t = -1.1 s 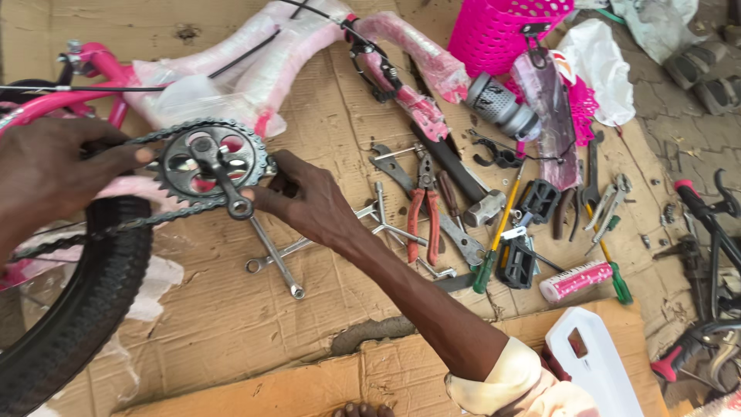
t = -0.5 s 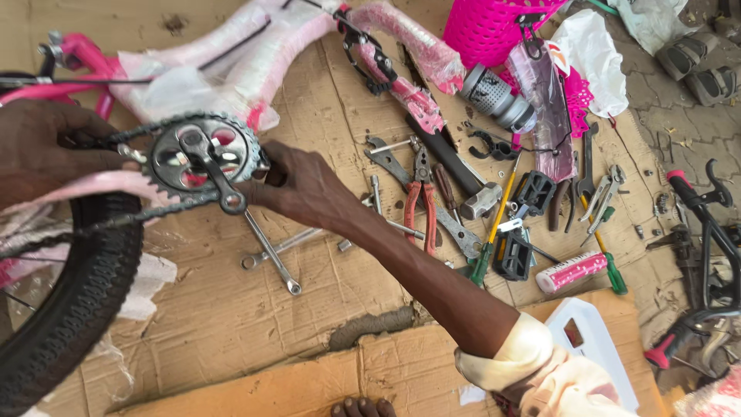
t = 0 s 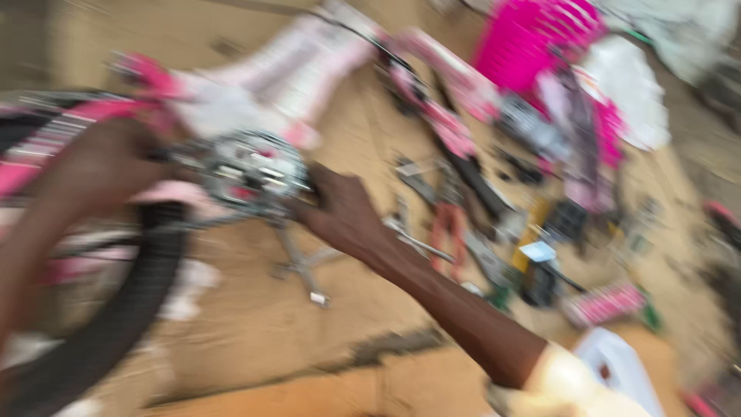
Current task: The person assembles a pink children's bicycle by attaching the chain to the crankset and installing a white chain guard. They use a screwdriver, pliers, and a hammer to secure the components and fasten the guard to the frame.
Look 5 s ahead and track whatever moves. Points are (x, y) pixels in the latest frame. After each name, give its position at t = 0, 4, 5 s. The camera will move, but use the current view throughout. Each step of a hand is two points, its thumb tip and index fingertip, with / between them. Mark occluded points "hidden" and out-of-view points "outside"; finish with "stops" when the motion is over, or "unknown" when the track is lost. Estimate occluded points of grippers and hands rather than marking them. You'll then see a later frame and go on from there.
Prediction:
bicycle chain: (174, 228) (180, 218) (185, 217)
left hand: (186, 189)/(161, 182) (205, 154)/(193, 145) (201, 155)/(196, 146)
right hand: (283, 203)/(308, 191) (564, 270)/(561, 264) (528, 240)/(544, 232)

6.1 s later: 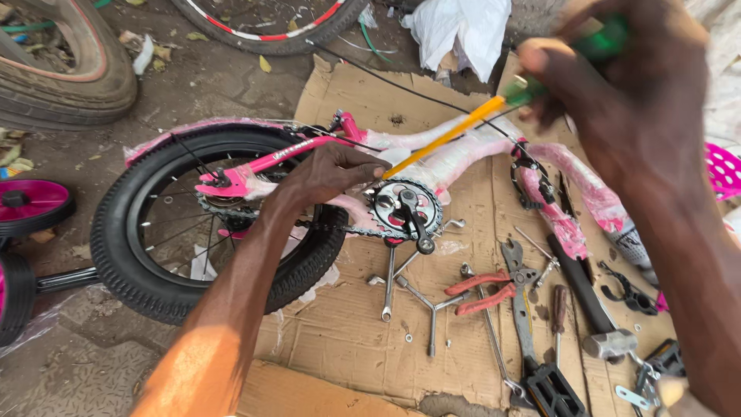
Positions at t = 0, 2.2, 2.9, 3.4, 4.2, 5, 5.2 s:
bicycle chain: (324, 227) (331, 227) (336, 229) (334, 229) (330, 228) (277, 223) (282, 220)
yellow screwdriver with green handle: (480, 114) (519, 72) (508, 298) stops
left hand: (381, 172)/(382, 168) (376, 189)/(373, 170) (362, 191)/(351, 177) (360, 189)/(348, 178) (358, 187)/(353, 176) (397, 198)/(370, 198) (396, 196)/(376, 196)
right hand: (527, 52)/(559, 37) (507, 1)/(491, 6) (417, 264)/(433, 242) (401, 242)/(437, 250) (406, 239)/(425, 256) (391, 240)/(420, 270) (399, 235)/(417, 255)

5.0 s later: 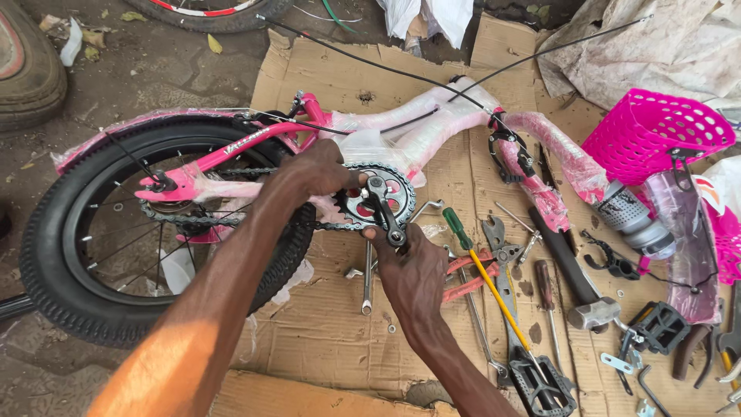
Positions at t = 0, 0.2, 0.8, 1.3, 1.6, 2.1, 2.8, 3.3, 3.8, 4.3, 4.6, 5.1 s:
bicycle chain: (237, 221) (242, 217) (244, 216) (241, 222) (236, 218) (239, 221) (243, 226) (245, 221) (243, 219) (255, 222) (266, 221) (260, 226)
yellow screwdriver with green handle: (491, 286) (491, 286) (491, 286) (491, 286) (491, 286) (491, 286) (491, 286) (491, 286) (513, 320) (549, 244) (716, 270) (476, 360)
black bicycle pedal: (541, 385) (541, 385) (541, 385) (541, 385) (541, 385) (541, 385) (541, 385) (541, 385) (541, 385) (509, 405) (469, 397) (469, 397)
left hand: (368, 182)/(340, 184) (367, 179)/(346, 181) (370, 172)/(344, 168) (375, 174)/(352, 178) (379, 177)/(343, 171) (364, 178)/(351, 179) (371, 174)/(359, 163) (373, 154)/(357, 159) (370, 149)/(347, 152) (384, 138)/(373, 155) (388, 135)/(374, 148) (429, 239)/(369, 176)
right hand: (364, 231)/(398, 259) (371, 224)/(393, 244) (364, 226)/(389, 253) (355, 240)/(376, 271) (372, 225)/(373, 237) (364, 153)/(372, 167) (364, 144)/(371, 160) (429, 183)/(420, 188) (458, 262)/(463, 253) (538, 258)/(530, 238) (645, 271)/(588, 241) (499, 318)/(507, 335)

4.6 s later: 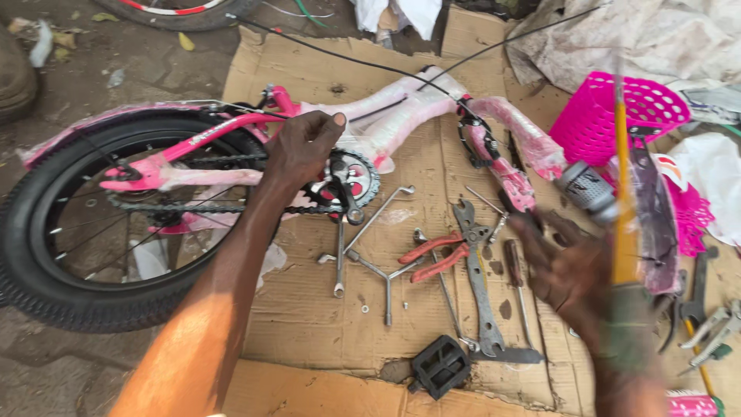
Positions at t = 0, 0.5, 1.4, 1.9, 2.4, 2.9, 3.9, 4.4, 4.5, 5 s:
yellow screwdriver with green handle: (625, 220) (441, 332) (423, 332) stops
red-handled pliers: (442, 253) (442, 253) (470, 243) (404, 262) (391, 255) (392, 250) (386, 236) (395, 250) (400, 269) (390, 236)
left hand: (343, 119)/(334, 133) (385, 216)/(326, 159) (332, 230)/(323, 158) (345, 234)/(311, 170) (346, 232)/(310, 167) (345, 237)/(312, 165) (344, 237)/(311, 165) (340, 234)/(313, 166) (338, 235)/(312, 164) (344, 241)/(313, 165)
right hand: (578, 231)/(530, 208) (464, 292)/(475, 309) (465, 270)/(470, 270) (417, 301)/(410, 286) (406, 280)/(397, 249) (409, 280)/(400, 247) (404, 255)/(402, 231) (409, 263)/(397, 219) (406, 293)/(401, 249) (425, 251)/(402, 205)

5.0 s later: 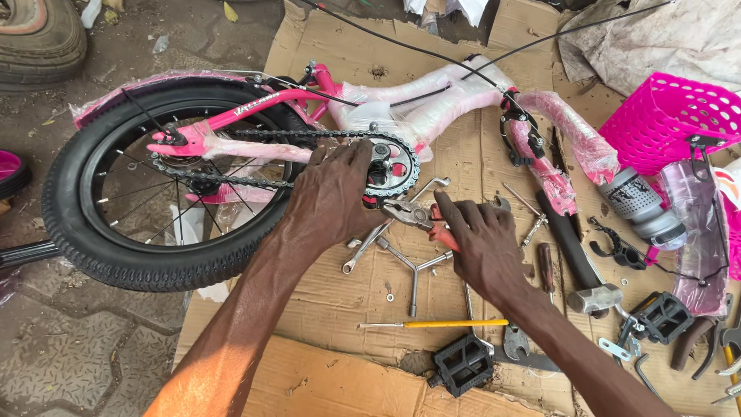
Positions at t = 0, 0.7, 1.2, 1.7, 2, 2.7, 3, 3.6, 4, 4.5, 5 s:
bicycle chain: (266, 183) (266, 183) (266, 183) (266, 183) (266, 183) (266, 183) (257, 177) (246, 176) (245, 166) (252, 169) (252, 169)
red-handled pliers: (434, 224) (439, 204) (402, 279) (385, 270) (389, 265) (418, 276) (496, 231) stops
left hand: (384, 224)/(362, 144) (380, 221)/(361, 139) (363, 200)/(361, 149) (375, 163)/(365, 146) (373, 167)/(370, 149) (353, 135)/(350, 136) (370, 96)/(358, 107) (389, 111)/(372, 121) (378, 102)/(361, 119) (333, 123)/(316, 103) (321, 102)/(299, 100)
right hand: (462, 243)/(445, 193) (483, 201)/(458, 180) (408, 311)/(376, 286) (392, 292)/(358, 269) (395, 285)/(362, 263) (422, 288)/(399, 279) (473, 250)/(494, 238) (429, 231)/(424, 227) (387, 94)/(385, 108) (373, 119)/(372, 129) (379, 116)/(372, 124)

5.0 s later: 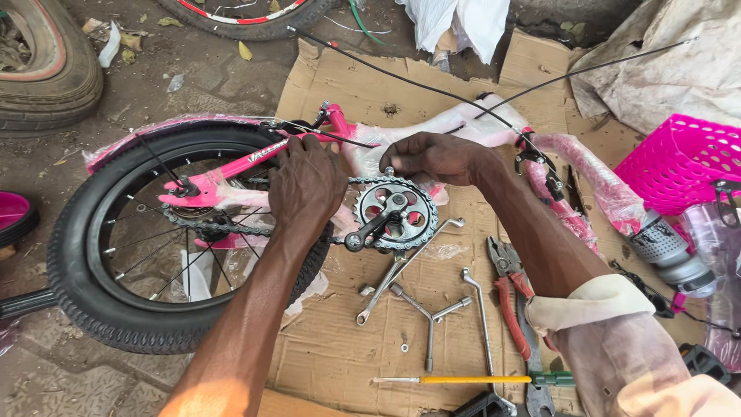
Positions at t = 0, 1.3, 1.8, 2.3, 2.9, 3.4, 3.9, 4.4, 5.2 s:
white chain guard with cartoon print: hidden hidden outside outside hidden hidden outside (275, 390) (281, 255)
left hand: (332, 152)/(309, 148) (333, 152)/(311, 149) (330, 154)/(306, 151) (333, 154)/(306, 159) (363, 181)/(338, 188) (399, 223)/(374, 222) (394, 208)/(383, 252) outside/(115, 221) (269, 204)/(283, 199)
right hand: (390, 164)/(383, 171) (391, 147)/(385, 150) (452, 321)/(435, 301) outside/(625, 384) (578, 400)/(599, 368) (552, 375)/(567, 341) (568, 362)/(583, 334) (538, 360)/(522, 311) (551, 195)/(518, 161)

